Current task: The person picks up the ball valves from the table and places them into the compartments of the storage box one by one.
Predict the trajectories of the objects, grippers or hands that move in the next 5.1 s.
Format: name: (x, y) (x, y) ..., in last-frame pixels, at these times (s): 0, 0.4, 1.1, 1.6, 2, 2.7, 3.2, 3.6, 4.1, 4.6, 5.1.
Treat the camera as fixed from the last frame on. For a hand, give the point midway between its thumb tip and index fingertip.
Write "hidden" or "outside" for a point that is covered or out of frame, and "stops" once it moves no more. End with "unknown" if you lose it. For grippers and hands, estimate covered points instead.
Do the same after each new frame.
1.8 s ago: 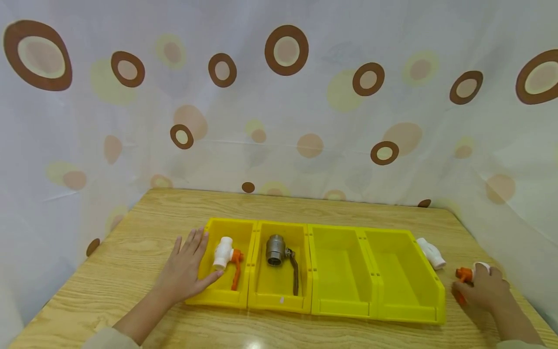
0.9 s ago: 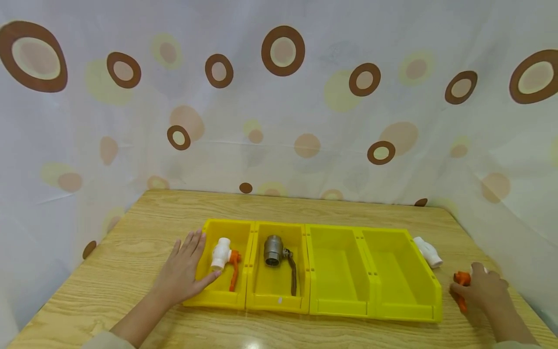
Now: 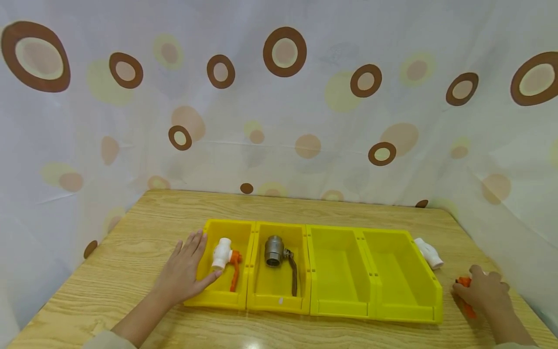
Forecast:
white ball valve with orange handle: (474, 285) (476, 286) (481, 290) (481, 287) (474, 280) (466, 269) (458, 262) (451, 258) (436, 254) (418, 252) (401, 250)
right hand: (463, 276) (465, 275) (472, 279) (471, 275) (465, 267) (456, 255) (451, 250) (444, 248) (430, 244) (412, 243) (395, 241)

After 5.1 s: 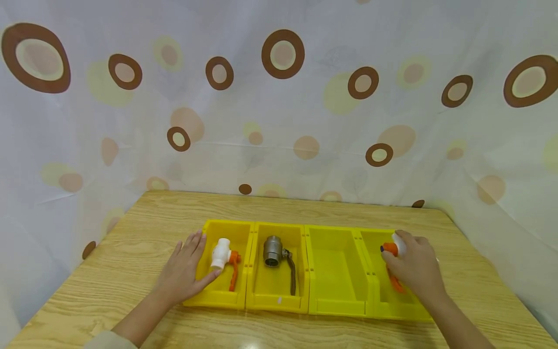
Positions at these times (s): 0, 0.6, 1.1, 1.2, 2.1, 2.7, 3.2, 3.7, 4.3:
white ball valve with orange handle: (398, 249) (382, 249) (372, 248) (368, 247) (343, 249) (335, 250) (330, 257) (330, 260) (328, 261)
right hand: (392, 240) (378, 240) (368, 238) (365, 237) (342, 238) (334, 241) (328, 247) (328, 251) (325, 252)

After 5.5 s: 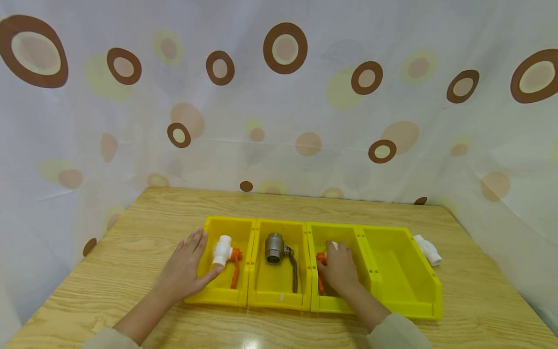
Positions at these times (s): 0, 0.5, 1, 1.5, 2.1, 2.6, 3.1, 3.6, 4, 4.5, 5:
right hand: (327, 250) (328, 251) (333, 244) (332, 248) (347, 247) (357, 245) (370, 242) (387, 239) (413, 235) (436, 238) (434, 244)

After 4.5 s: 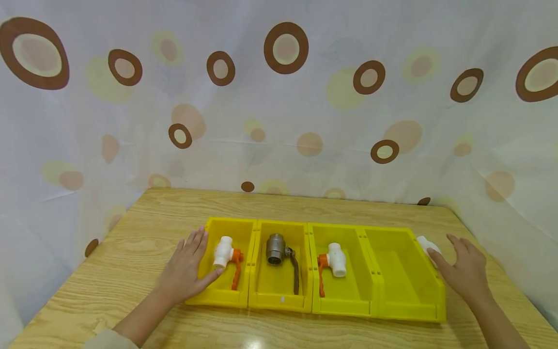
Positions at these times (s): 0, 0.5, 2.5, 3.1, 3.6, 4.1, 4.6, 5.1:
white ball valve with orange handle: (429, 249) (429, 249) hidden (437, 263) (437, 263) (438, 264) (438, 264) (443, 270)

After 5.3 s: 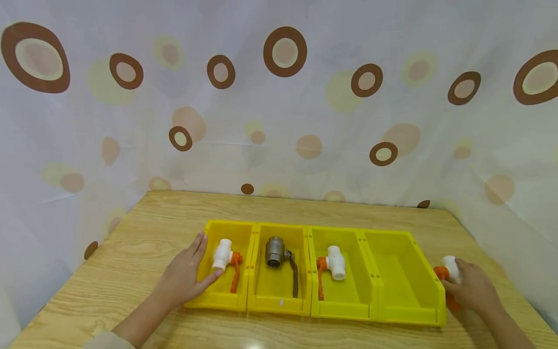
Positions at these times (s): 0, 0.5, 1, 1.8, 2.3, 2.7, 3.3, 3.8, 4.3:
white ball valve with orange handle: (449, 271) (456, 266) (460, 260) (454, 251) (440, 247) (430, 245) (413, 246) (400, 252) (392, 259)
right hand: (446, 265) (451, 259) (456, 254) (450, 245) (437, 242) (427, 242) (410, 244) (399, 248) (391, 254)

